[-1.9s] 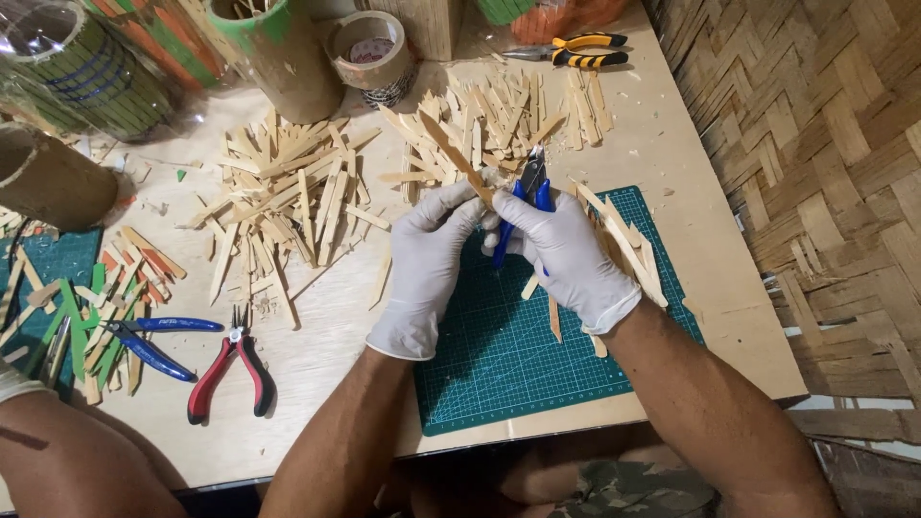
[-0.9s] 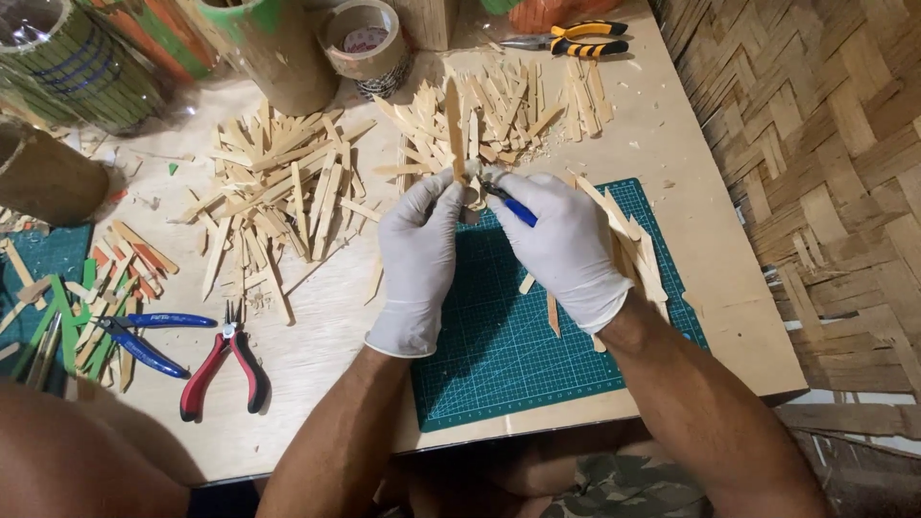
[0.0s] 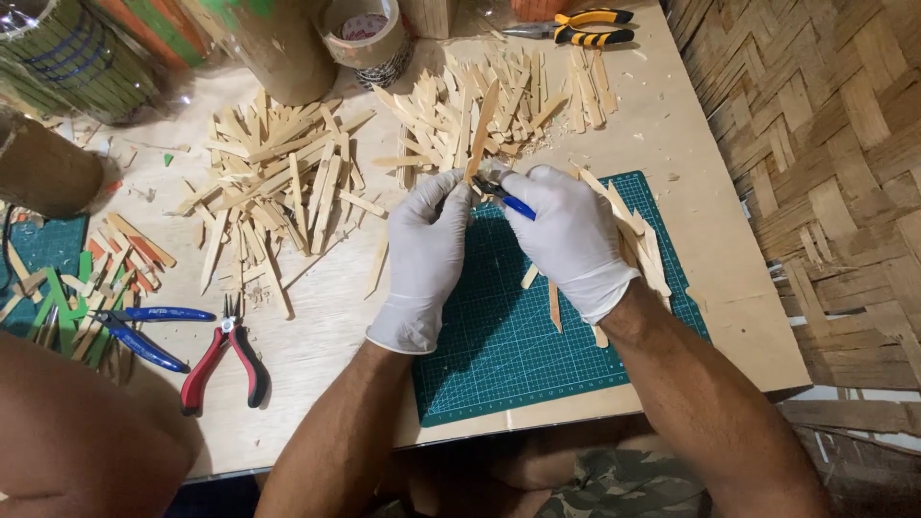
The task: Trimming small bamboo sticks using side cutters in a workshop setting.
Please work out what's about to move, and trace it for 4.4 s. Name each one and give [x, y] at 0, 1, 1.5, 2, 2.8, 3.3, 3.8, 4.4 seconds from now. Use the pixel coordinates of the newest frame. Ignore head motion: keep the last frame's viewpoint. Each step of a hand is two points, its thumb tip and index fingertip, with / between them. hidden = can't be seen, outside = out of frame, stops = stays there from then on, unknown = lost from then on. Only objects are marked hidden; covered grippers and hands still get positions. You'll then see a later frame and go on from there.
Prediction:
blue-handled side cutters: [505, 199] [507, 198] [510, 196] [510, 193] [515, 190] [515, 192] [519, 193] [565, 145]
left hand: [467, 189]/[472, 173] [466, 189]/[471, 175] [468, 190]/[473, 174] [472, 192]/[474, 177] [476, 193]/[476, 177] [474, 195]/[476, 182] [476, 192]/[481, 180] [490, 198]/[487, 193]
right hand: [498, 200]/[495, 187] [500, 195]/[495, 177] [513, 190]/[497, 165] [529, 189]/[496, 155] [534, 182]/[498, 145] [539, 173]/[508, 141] [540, 161]/[512, 128] [518, 160]/[526, 155]

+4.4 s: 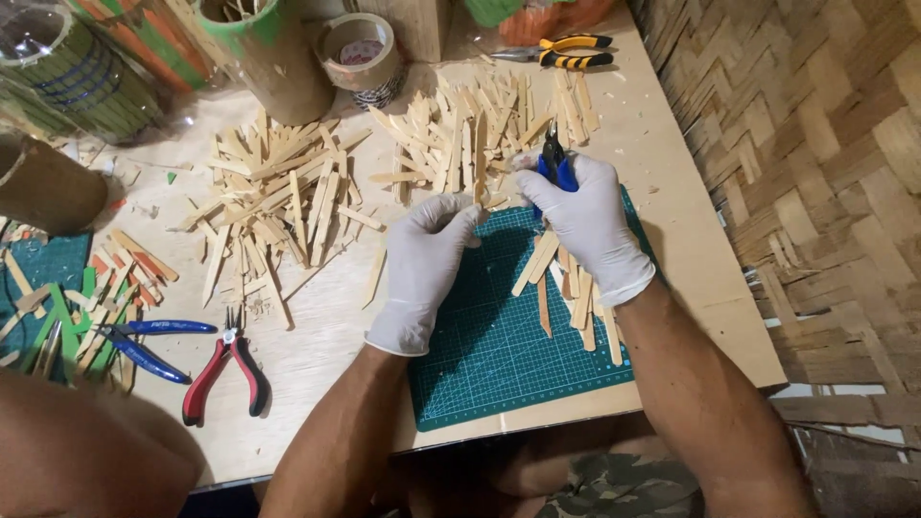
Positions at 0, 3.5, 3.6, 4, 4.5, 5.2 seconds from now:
blue-handled side cutters: [554, 161] hidden outside [647, 495] [493, 312] [491, 183]
tan pointed bamboo stick: [479, 161] [473, 284] [473, 284] [473, 284] [473, 284] [444, 180]
pale flat bamboo stick: hidden [564, 261] [570, 259] [476, 170] [378, 169] [396, 170]
left hand: [484, 211]/[482, 206] [553, 280]/[534, 278] [557, 280]/[544, 276] [503, 215]/[490, 212] [403, 194]/[392, 191] [410, 193]/[411, 190]

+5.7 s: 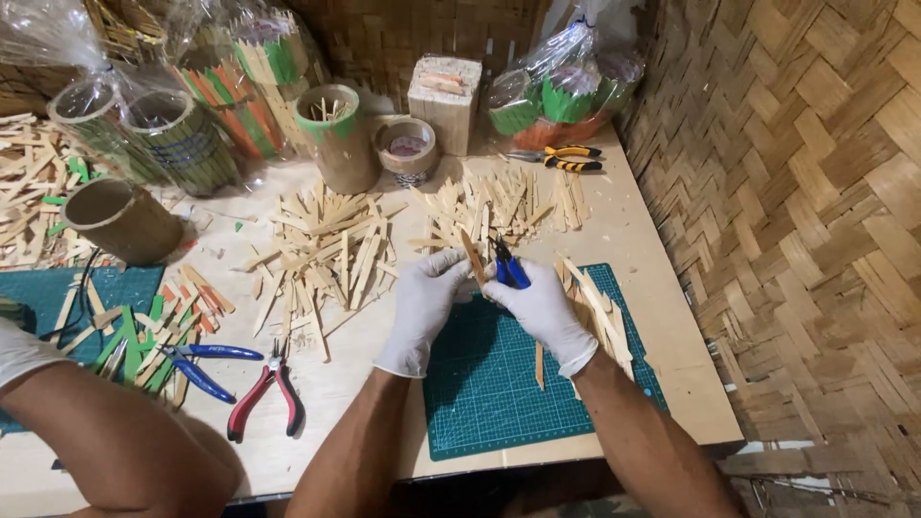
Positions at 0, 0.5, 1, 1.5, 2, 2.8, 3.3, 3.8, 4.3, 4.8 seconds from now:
blue-handled side cutters: [508, 266] [506, 270] [531, 263] [533, 266] [536, 263] [574, 240] [578, 234] [570, 237] [515, 283] [512, 286]
tan pointed bamboo stick: [473, 259] [464, 253] [491, 270] [500, 274] [503, 280] [528, 276] [529, 269] [523, 269] [480, 251] [483, 255]
left hand: [466, 266]/[469, 256] [471, 264]/[473, 261] [496, 286]/[489, 280] [508, 295]/[506, 287] [506, 307]/[504, 288] [529, 310]/[527, 303] [518, 288]/[524, 287] [517, 285]/[526, 303] [478, 265]/[494, 273] [479, 268]/[491, 289]
right hand: [483, 286]/[488, 276] [484, 291]/[491, 285] [497, 264]/[505, 268] [496, 272]/[503, 260] [502, 271]/[510, 255] [525, 256]/[542, 243] [532, 258]/[546, 242] [522, 257]/[541, 242] [506, 281]/[507, 278] [504, 285]/[503, 283]

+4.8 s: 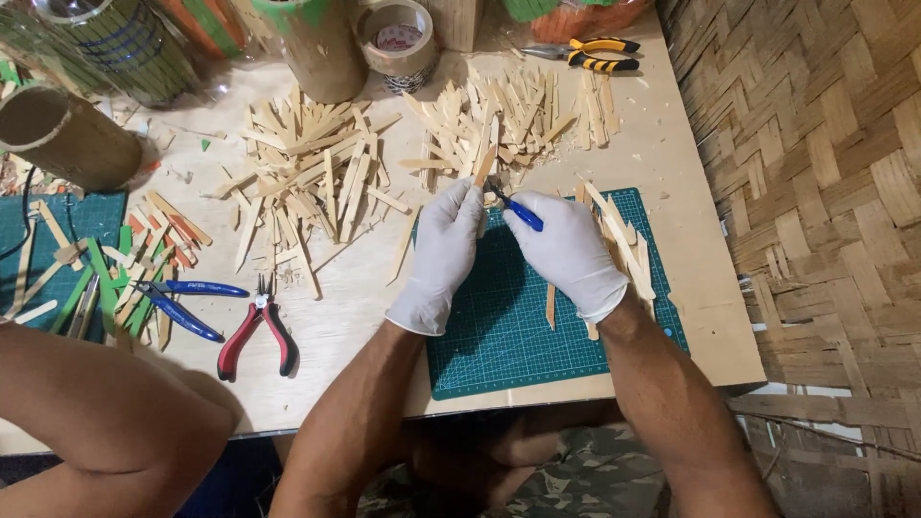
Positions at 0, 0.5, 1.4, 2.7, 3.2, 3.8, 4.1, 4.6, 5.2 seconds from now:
blue-handled side cutters: [517, 209] [514, 210] [503, 199] [517, 199] [525, 204] [541, 212] stops
tan pointed bamboo stick: [482, 171] [485, 173] [487, 173] [506, 171] [486, 162] [505, 187] [503, 193] [505, 197] [508, 201]
left hand: [477, 189]/[492, 213] [478, 190]/[494, 216] [477, 194]/[496, 207] [494, 187]/[516, 213] [481, 183]/[499, 180] [500, 207]/[503, 212] [498, 214]/[497, 218] [496, 217]/[499, 219] [496, 219]/[501, 225]
right hand: [508, 208]/[506, 205] [508, 211]/[505, 213] [506, 196]/[513, 223] [540, 169]/[532, 223] [501, 207]/[519, 205] [525, 225]/[529, 201] [525, 229]/[529, 203] [524, 228]/[527, 205] [521, 228]/[527, 213]

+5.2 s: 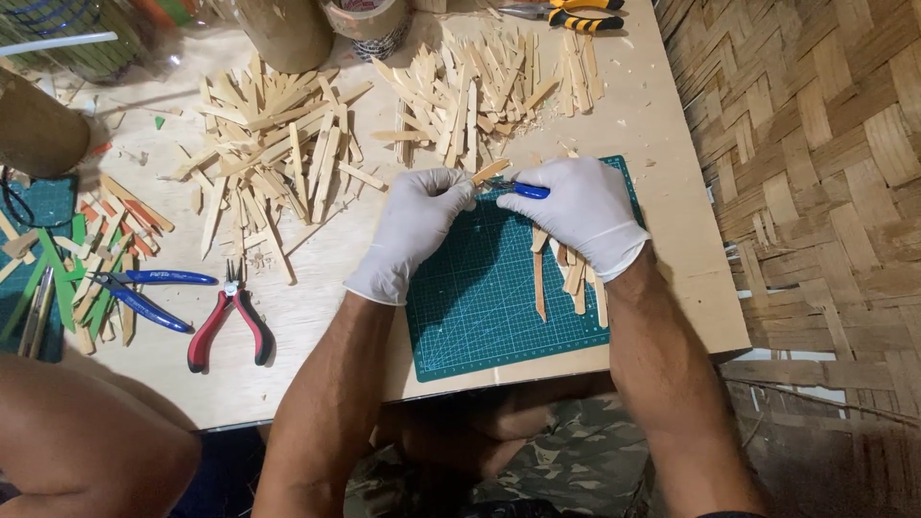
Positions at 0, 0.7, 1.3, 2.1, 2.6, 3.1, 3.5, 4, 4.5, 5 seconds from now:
blue-handled side cutters: [522, 189] [517, 189] [519, 177] [537, 136] [536, 134] [546, 132] [557, 127] [552, 129] [596, 110] [590, 116]
tan pointed bamboo stick: [486, 173] [489, 175] [479, 158] [495, 149] [496, 154] [501, 154] [505, 157] [503, 160] [527, 155] [524, 159]
left hand: [474, 193]/[480, 199] [474, 196]/[478, 203] [467, 183]/[474, 185] [489, 172]/[486, 175] [495, 169]/[493, 179] [491, 163]/[503, 177] [492, 168]/[504, 178] [502, 174]/[499, 187] [505, 184]/[514, 192] [507, 200]/[507, 189]
right hand: [501, 202]/[507, 185] [502, 197]/[528, 202] [501, 188]/[521, 176] [493, 155]/[503, 145] [496, 154]/[506, 146] [505, 139]/[517, 141] [510, 135]/[523, 142] [504, 140]/[523, 147] [548, 116]/[564, 124] [539, 117]/[557, 128]

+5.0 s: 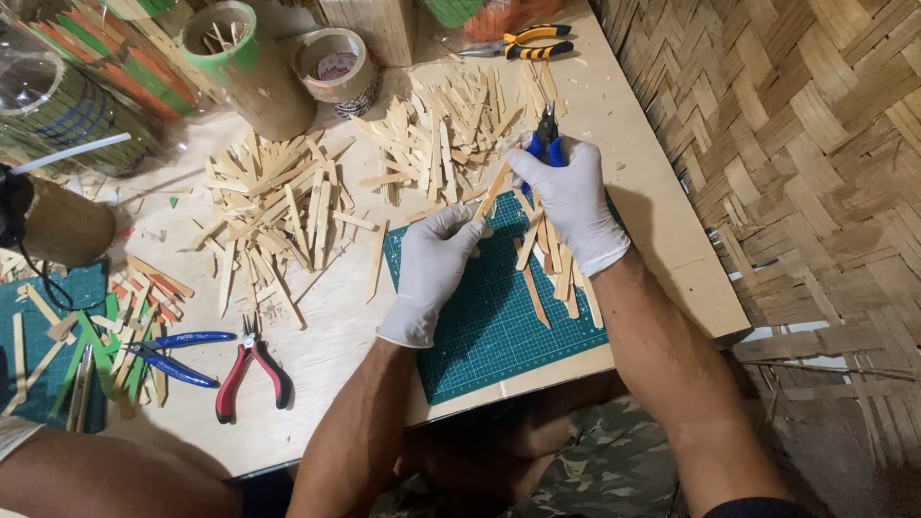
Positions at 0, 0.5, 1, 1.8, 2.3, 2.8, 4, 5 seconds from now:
blue-handled side cutters: [544, 142] [527, 161] [475, 210] [474, 213] [475, 214] [473, 214] [472, 217] [480, 216]
tan pointed bamboo stick: [494, 189] [465, 163] [440, 154] [444, 156] [447, 158] [446, 157] [447, 159] [475, 164]
left hand: [484, 226]/[485, 217] [460, 211]/[457, 199] [443, 205]/[436, 189] [442, 205]/[435, 189] [445, 206]/[438, 190] [443, 203]/[437, 190] [448, 206]/[441, 194] [448, 221]/[442, 208]
right hand: [499, 151]/[517, 157] [488, 157]/[498, 177] [464, 203]/[474, 226] [466, 209]/[470, 215] [466, 209]/[470, 212] [465, 211]/[469, 212] [458, 217]/[475, 222] [463, 213]/[478, 222]

